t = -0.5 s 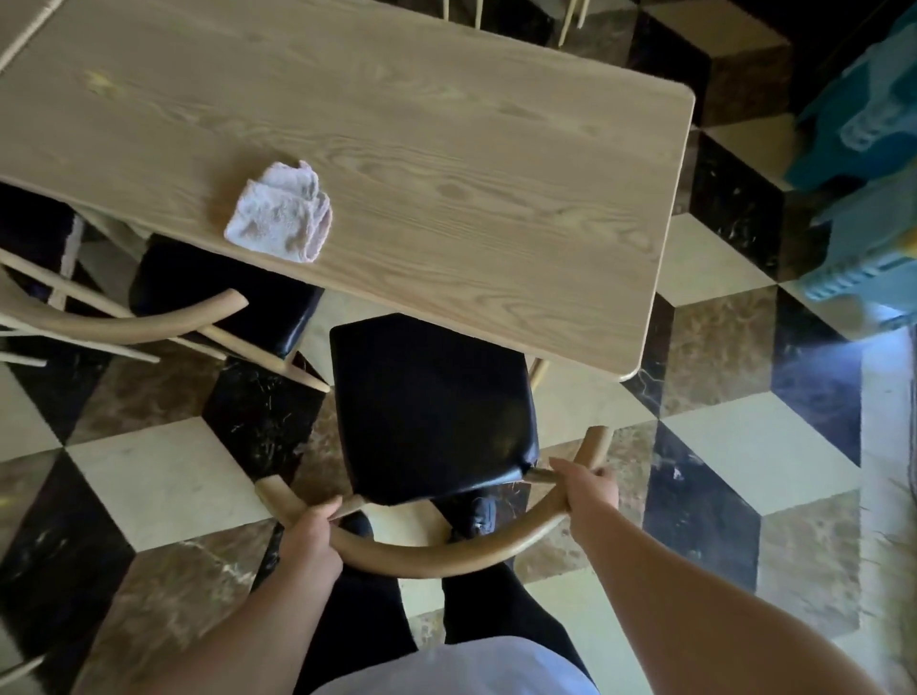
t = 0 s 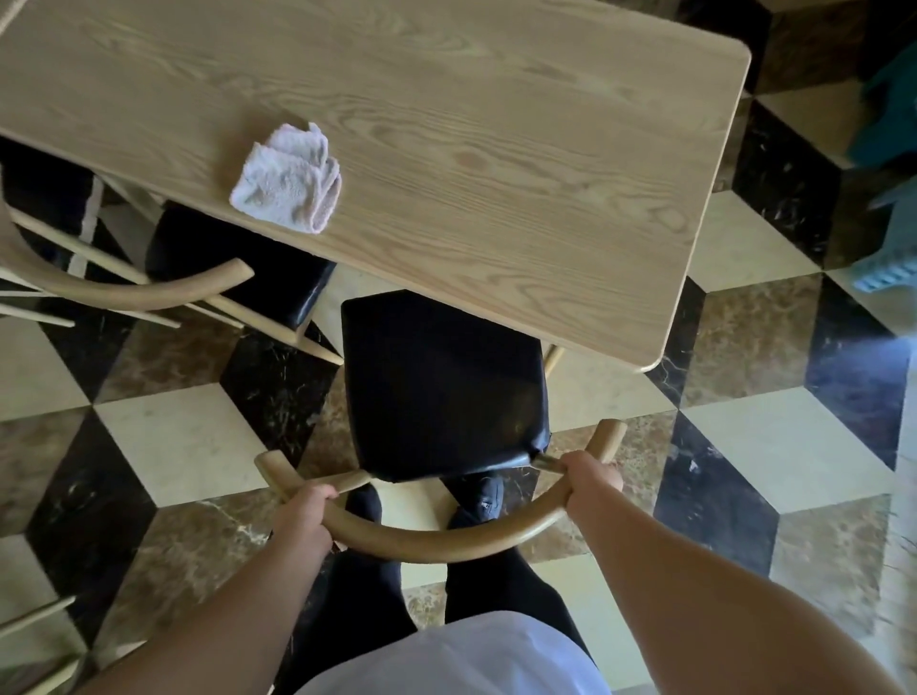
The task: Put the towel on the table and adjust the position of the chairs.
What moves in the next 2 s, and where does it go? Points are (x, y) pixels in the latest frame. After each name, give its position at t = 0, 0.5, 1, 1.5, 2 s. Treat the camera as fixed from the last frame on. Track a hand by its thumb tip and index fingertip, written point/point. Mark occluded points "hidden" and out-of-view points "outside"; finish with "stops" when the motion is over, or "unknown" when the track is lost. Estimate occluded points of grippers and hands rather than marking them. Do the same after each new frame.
wooden chair with black seat: (444, 408) (420, 393) (408, 362) (408, 345) (404, 344)
left hand: (343, 491)/(333, 500) (300, 441)/(282, 437) (296, 354)/(288, 343) (305, 337)/(295, 325) (298, 323)/(292, 323)
right hand: (561, 464)/(571, 468) (515, 477)/(528, 481) (487, 448)/(501, 456) (488, 428)/(501, 439) (499, 423)/(501, 442)

